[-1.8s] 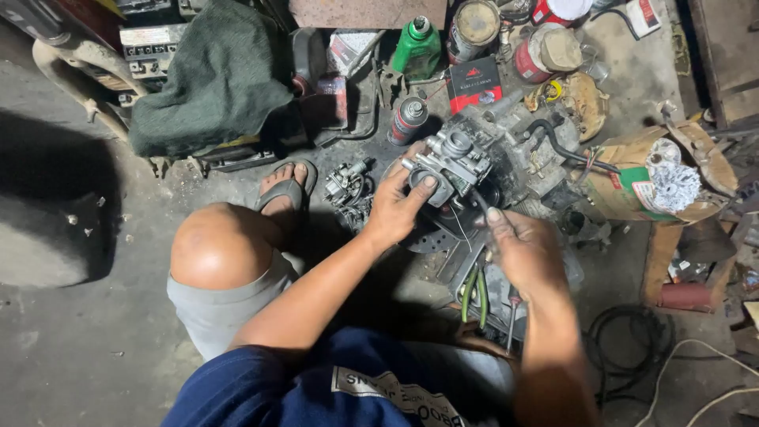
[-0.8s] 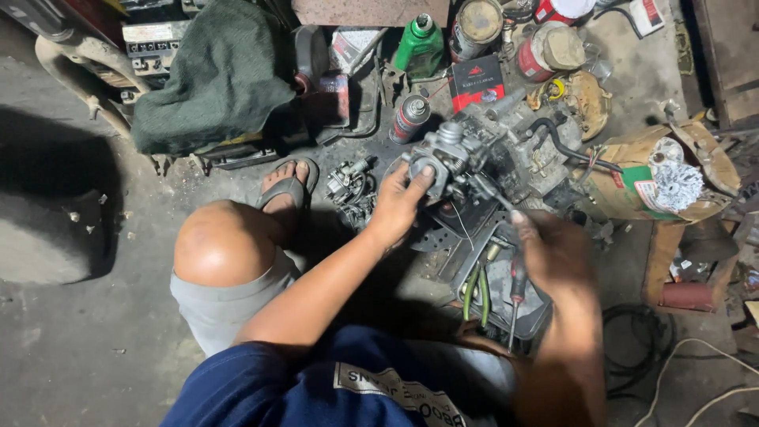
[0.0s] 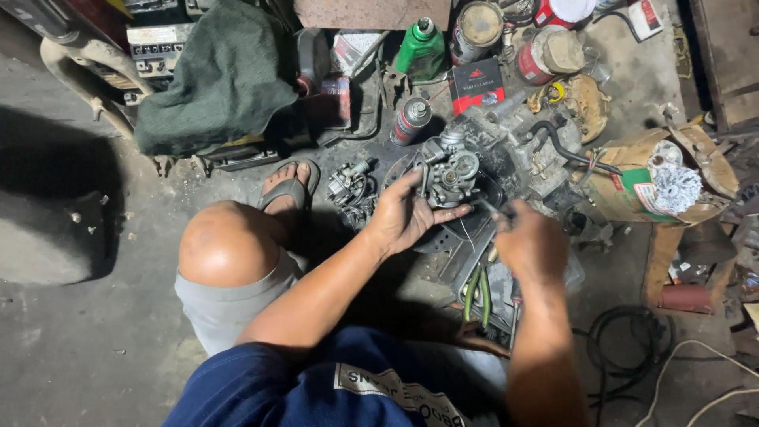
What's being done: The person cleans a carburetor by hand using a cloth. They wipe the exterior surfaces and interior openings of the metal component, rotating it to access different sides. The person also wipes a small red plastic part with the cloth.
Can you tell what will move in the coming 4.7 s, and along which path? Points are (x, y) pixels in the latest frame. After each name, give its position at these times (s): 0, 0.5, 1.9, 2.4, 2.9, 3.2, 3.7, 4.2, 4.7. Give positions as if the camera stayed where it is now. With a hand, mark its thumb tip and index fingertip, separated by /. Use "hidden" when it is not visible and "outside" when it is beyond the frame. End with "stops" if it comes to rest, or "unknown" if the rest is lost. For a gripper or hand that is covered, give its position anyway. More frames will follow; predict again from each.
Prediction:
metal carburetor: (451, 172) (457, 178) (467, 205) (463, 198) (459, 194) (457, 189) (458, 197) (461, 217) (463, 221)
green-handled toothbrush: (493, 212) (512, 215) (521, 225) (512, 221) (504, 214) (522, 215) (540, 208) stops
left hand: (420, 165)/(443, 162) (426, 158)/(460, 178) (443, 228)/(466, 159) (444, 223)/(461, 152) (451, 224)/(455, 151) (437, 216)/(450, 148) (432, 216)/(458, 152) (428, 238)/(475, 168) (430, 238)/(475, 170)
right hand: (502, 225)/(508, 216) (521, 235)/(533, 231) (543, 243)/(541, 218) (531, 233)/(534, 220) (518, 241)/(517, 208) (538, 236)/(544, 212) (557, 225)/(561, 210) (545, 219)/(550, 206) (549, 218)/(553, 206)

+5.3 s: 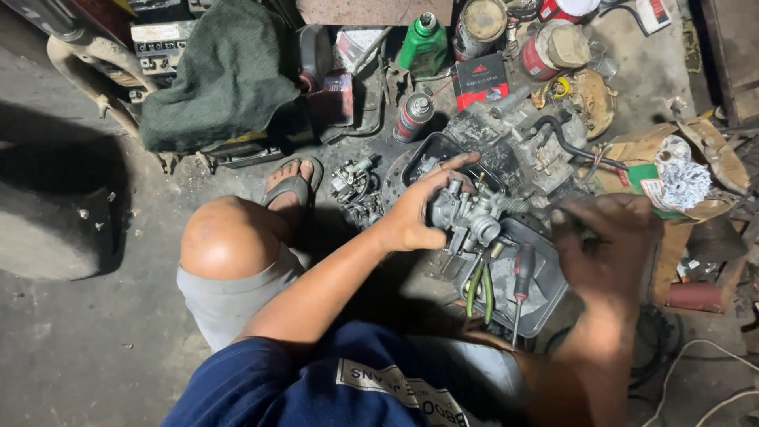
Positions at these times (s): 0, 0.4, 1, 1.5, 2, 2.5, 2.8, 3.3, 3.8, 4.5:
metal carburetor: (465, 217) (457, 207) (453, 190) (450, 183) (454, 193) (450, 187) (449, 186) (448, 184) (456, 185) (447, 173)
green-handled toothbrush: (541, 212) (533, 212) (512, 205) (507, 210) (514, 212) (511, 211) (511, 205) (509, 213) (508, 195) (537, 196)
left hand: (450, 247)/(470, 196) (444, 236)/(462, 187) (455, 214)/(447, 167) (452, 208)/(441, 163) (457, 217)/(443, 170) (454, 211)/(434, 168) (455, 211)/(438, 170) (454, 205)/(429, 167) (467, 201)/(444, 182) (455, 183)/(433, 170)
right hand: (554, 225)/(557, 204) (542, 225)/(554, 207) (523, 217)/(534, 203) (522, 232)/(530, 210) (527, 230)/(534, 210) (522, 233)/(532, 211) (520, 230)/(534, 207) (517, 233)/(530, 215) (510, 209)/(519, 202) (549, 211)/(552, 205)

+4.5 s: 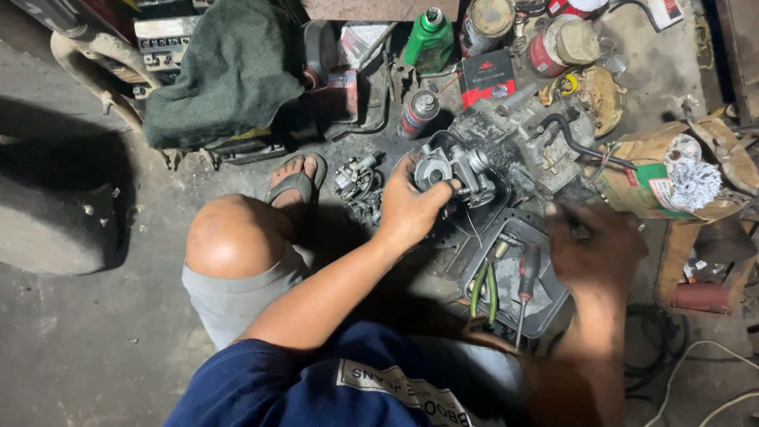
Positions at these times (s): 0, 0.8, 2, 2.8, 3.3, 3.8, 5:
metal carburetor: (452, 173) (457, 181) (484, 197) (468, 205) (463, 209) (457, 211) (453, 218)
green-handled toothbrush: (543, 197) (503, 179) (513, 204) stops
grey wiping cloth: (510, 280) (510, 280) (510, 280) (616, 263) hidden hidden (527, 207)
left hand: (459, 183)/(438, 170) (444, 182)/(440, 164) (474, 188)/(465, 188) (440, 192)/(468, 195) (439, 180)/(464, 198) (428, 177)/(472, 206) (422, 185)/(473, 207)
right hand: (555, 212)/(559, 206) (494, 223)/(496, 218) (527, 302)/(539, 305) (659, 287)/(660, 270) unknown

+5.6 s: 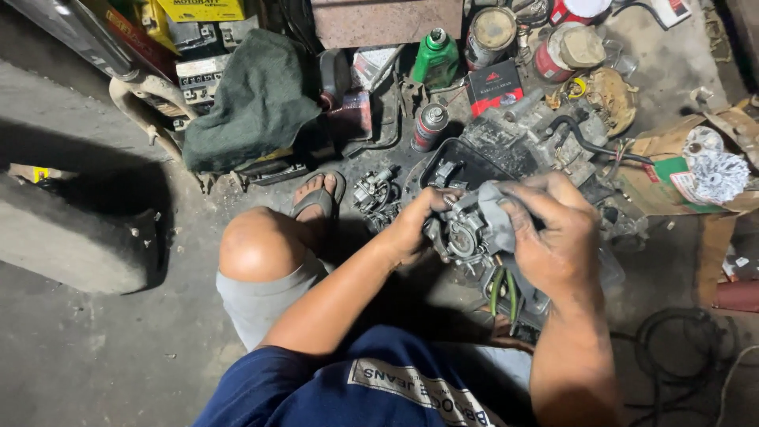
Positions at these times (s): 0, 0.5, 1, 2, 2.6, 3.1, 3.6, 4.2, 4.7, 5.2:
metal carburetor: (465, 228) (461, 216) (466, 244) hidden (465, 199) (442, 219) (436, 228) (454, 238) (461, 235) (455, 243)
grey wiping cloth: (500, 213) (501, 218) (510, 219) (525, 247) (421, 167) (415, 185) (424, 185) (484, 215) (482, 211) (476, 216)
left hand: (448, 199)/(466, 198) (460, 246)/(460, 198) (477, 290)/(454, 209) (475, 250)/(488, 246) (419, 194)/(415, 171) (397, 213)/(409, 178) (411, 189)/(421, 186) (437, 216)/(433, 182) (454, 239)/(444, 196) (455, 229)/(437, 202)
right hand: (501, 201)/(496, 189) (498, 242)/(510, 204) (508, 224)/(504, 216) unknown

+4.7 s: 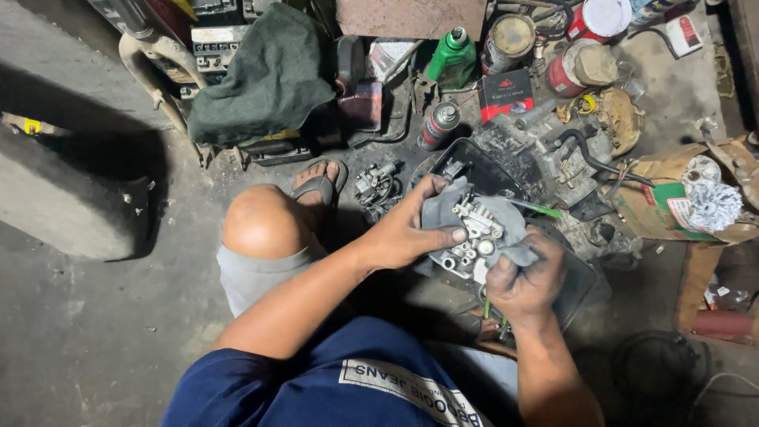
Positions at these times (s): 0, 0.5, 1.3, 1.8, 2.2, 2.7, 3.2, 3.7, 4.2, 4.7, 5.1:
metal carburetor: (473, 237) (467, 245) (504, 230) (474, 245) (476, 241) (471, 246) (493, 237) (487, 244) (490, 240) (461, 247) (458, 240)
grey wiping cloth: (496, 216) (489, 220) (462, 216) (449, 220) (450, 219) (448, 218) (456, 220) (454, 226) (452, 225) (491, 227) (513, 231)
left hand: (467, 241)/(460, 197) (470, 231)/(453, 202) (441, 214)/(465, 191) (463, 230)/(455, 202) (456, 238)/(459, 205) (457, 225)/(454, 212) (465, 245)/(464, 208) (464, 246)/(465, 205) (463, 231)/(465, 203) (452, 210)/(459, 198) (439, 191)/(451, 195)
right hand: (501, 259)/(522, 245) (490, 261)/(510, 246) (535, 243)/(560, 229) (495, 251)/(510, 236) (497, 253)/(515, 237) (490, 255)/(507, 243) (521, 253)/(537, 238) (512, 257)/(527, 239) (526, 251)/(540, 237) (490, 256)/(504, 244) (517, 241)/(530, 227)

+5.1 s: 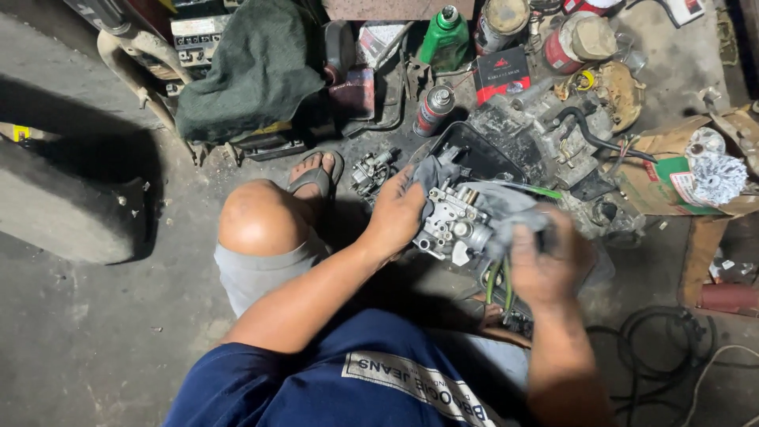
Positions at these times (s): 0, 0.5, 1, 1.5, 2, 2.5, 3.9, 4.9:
metal carburetor: (453, 225) (446, 235) (469, 220) (528, 190) (475, 198) (449, 187) (449, 206) (446, 200)
grey wiping cloth: (510, 213) (442, 178) (434, 181) (464, 210) (523, 210) (540, 206) (496, 201) (485, 219)
left hand: (432, 176)/(444, 179) (433, 177)/(442, 192) (429, 189)/(447, 169) (455, 213)/(456, 157) (480, 246)/(457, 163) (425, 196)/(446, 177) (447, 228)/(446, 194) (449, 219)/(444, 186)
right hand: (514, 223)/(528, 209) (502, 229)/(480, 209) (504, 215)/(494, 201) (579, 197)/(557, 199) (519, 221)/(523, 207) (598, 211)/(597, 210) (495, 226)/(484, 217) (496, 224)/(486, 202)

